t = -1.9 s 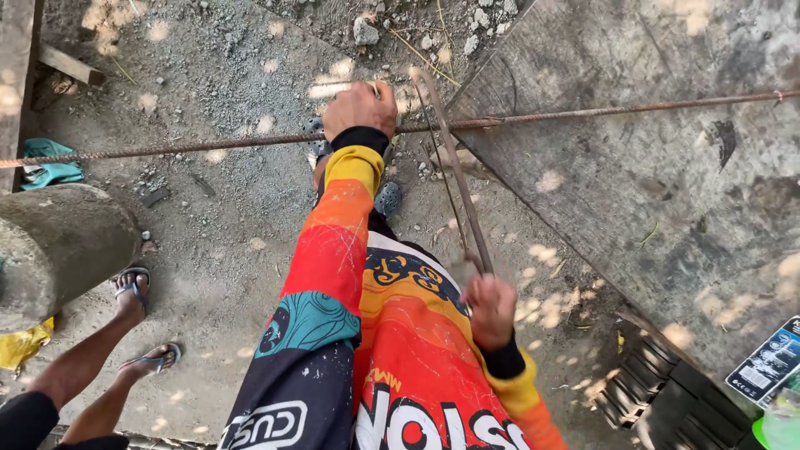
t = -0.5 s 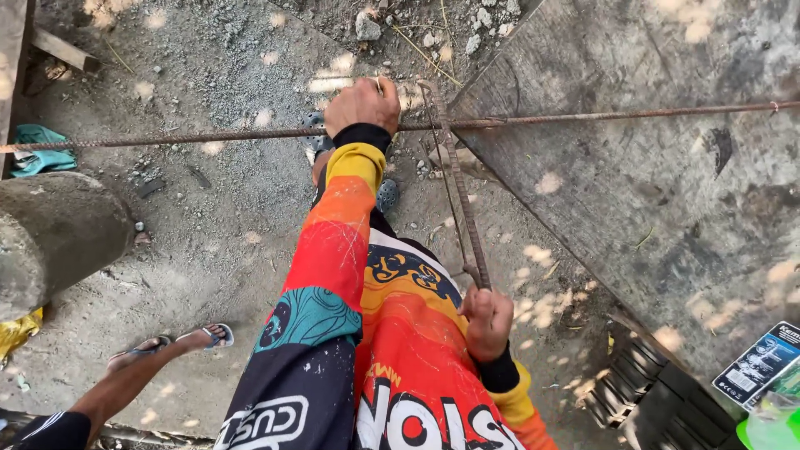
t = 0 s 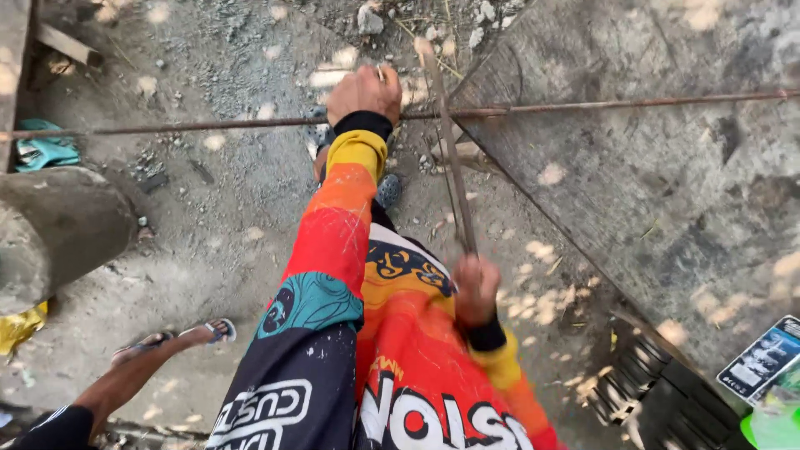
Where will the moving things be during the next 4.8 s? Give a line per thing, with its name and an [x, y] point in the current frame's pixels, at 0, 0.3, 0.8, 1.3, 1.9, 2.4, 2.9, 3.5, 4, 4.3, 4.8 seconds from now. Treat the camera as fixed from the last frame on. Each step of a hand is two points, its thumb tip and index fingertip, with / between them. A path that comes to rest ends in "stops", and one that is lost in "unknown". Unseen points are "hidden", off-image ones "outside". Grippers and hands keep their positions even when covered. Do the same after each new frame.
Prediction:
hacksaw with rebar frame: [449, 150] [445, 126] [457, 180] [447, 126] [443, 103] [436, 62] [450, 147] [456, 179] [448, 146] [440, 112] [457, 186]
right hand: [475, 261]/[460, 283] [467, 227]/[456, 251] [487, 278]/[470, 303] [466, 228]/[454, 253] [463, 206]/[448, 239] [463, 168]/[443, 192] [473, 244]/[466, 272] [481, 273]/[466, 301] [473, 246]/[458, 276] [466, 219]/[452, 243] [482, 282]/[464, 309]

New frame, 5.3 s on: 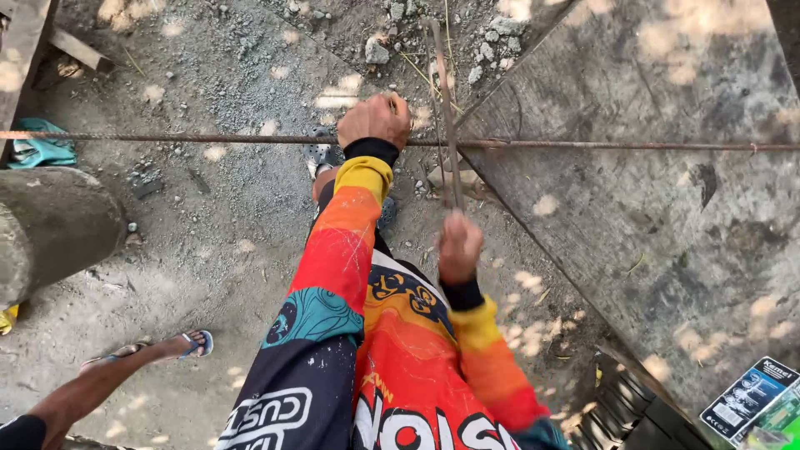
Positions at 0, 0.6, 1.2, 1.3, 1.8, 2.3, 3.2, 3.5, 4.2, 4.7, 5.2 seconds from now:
hacksaw with rebar frame: [445, 119] [433, 86] [440, 81] [436, 84] [436, 103] [455, 196] [436, 95] [451, 184] [453, 198] [439, 103] [449, 149]
right hand: [460, 218]/[445, 249] [449, 175]/[436, 209] [451, 173]/[440, 204] [454, 178]/[442, 211] [453, 197]/[441, 222] [480, 288]/[465, 320] [455, 193]/[443, 221] [473, 278]/[462, 303] [479, 295]/[470, 323] [456, 200]/[445, 229] [467, 248]/[458, 276]

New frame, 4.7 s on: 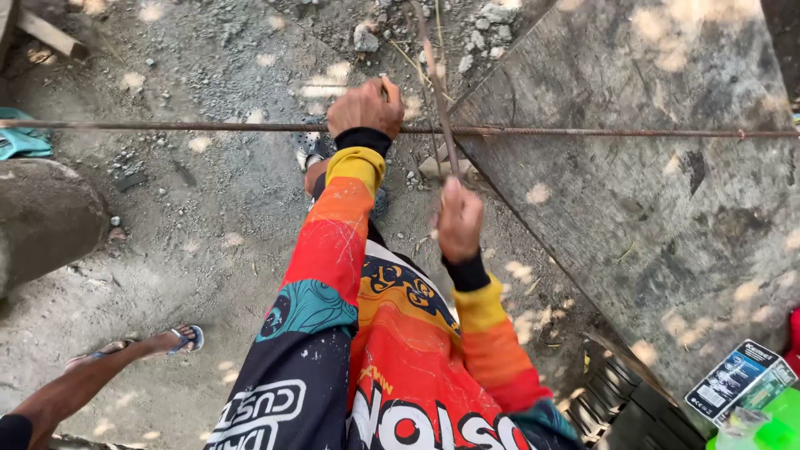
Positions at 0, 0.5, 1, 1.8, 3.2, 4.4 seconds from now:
hacksaw with rebar frame: [432, 87] [442, 135] [445, 150] [435, 115] [433, 107] [452, 202]
right hand: [450, 188]/[439, 217] [462, 237]/[452, 265] [466, 242]/[452, 270] [454, 207]/[444, 237] [456, 203]/[446, 231] [479, 301]/[469, 329]

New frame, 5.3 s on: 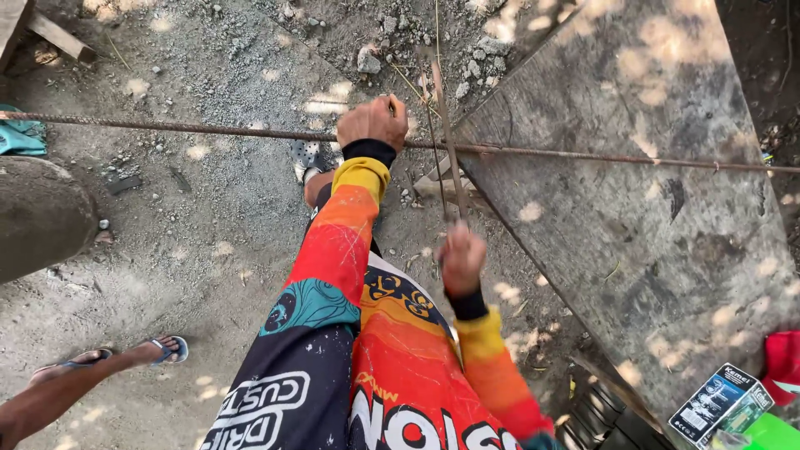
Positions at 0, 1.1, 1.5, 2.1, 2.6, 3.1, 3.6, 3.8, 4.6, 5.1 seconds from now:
hacksaw with rebar frame: [444, 135] [439, 118] [442, 163] [455, 214] [436, 85] [444, 150] [447, 167] [450, 210] [451, 209] [432, 85]
right hand: [465, 228]/[456, 257] [458, 217]/[441, 250] [464, 255]/[454, 287] [476, 309]/[460, 333] [453, 178]/[439, 213] [469, 246]/[452, 273] [462, 269]/[444, 293] [471, 306]/[455, 333] [467, 302]/[450, 328] [447, 169]/[437, 202]

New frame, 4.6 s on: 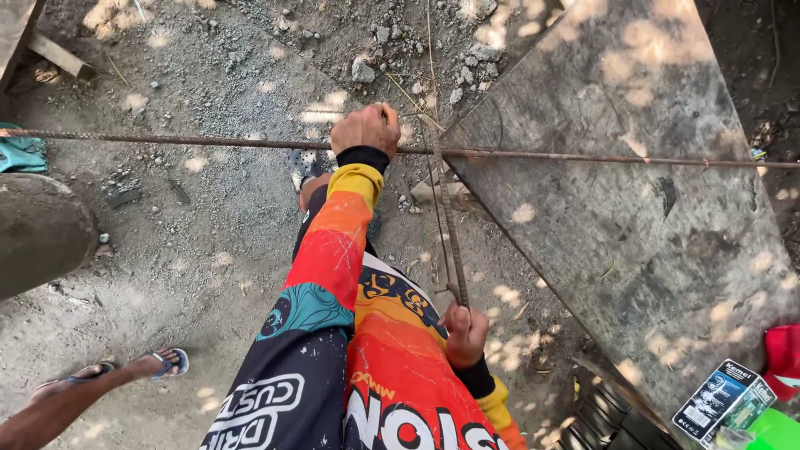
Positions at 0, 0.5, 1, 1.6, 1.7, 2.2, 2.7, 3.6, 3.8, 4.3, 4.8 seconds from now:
hacksaw with rebar frame: [445, 212] [422, 93] [425, 85] [429, 91] [427, 88] [449, 213] [430, 84] [439, 159] [449, 220] [437, 105] [435, 140]
right hand: [463, 303]/[448, 330] [439, 173]/[431, 206] [452, 168]/[442, 205] [452, 171]/[441, 207] [450, 173]/[439, 208] [473, 302]/[458, 332] [445, 177]/[431, 208] [452, 252]/[441, 279] [474, 314]/[458, 338] [449, 202]/[433, 231] [459, 234]/[442, 262]

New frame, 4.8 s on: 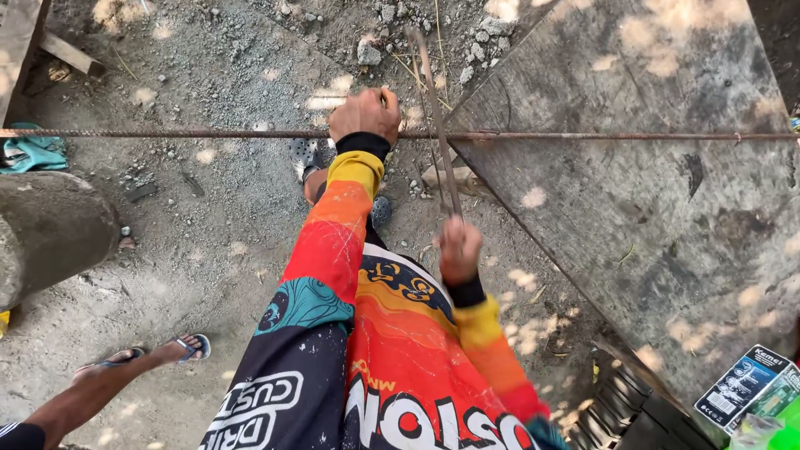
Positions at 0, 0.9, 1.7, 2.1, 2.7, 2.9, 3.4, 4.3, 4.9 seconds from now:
hacksaw with rebar frame: [435, 125] [425, 65] [430, 80] [452, 203] [432, 103] [450, 202] [423, 84] [432, 59] [436, 115]
right hand: [461, 223]/[445, 251] [442, 162]/[434, 195] [449, 174]/[437, 207] [474, 298]/[459, 321] [445, 203]/[439, 232] [472, 295]/[455, 319] [445, 178]/[436, 210] [439, 152]/[429, 185] [454, 209]/[440, 242]

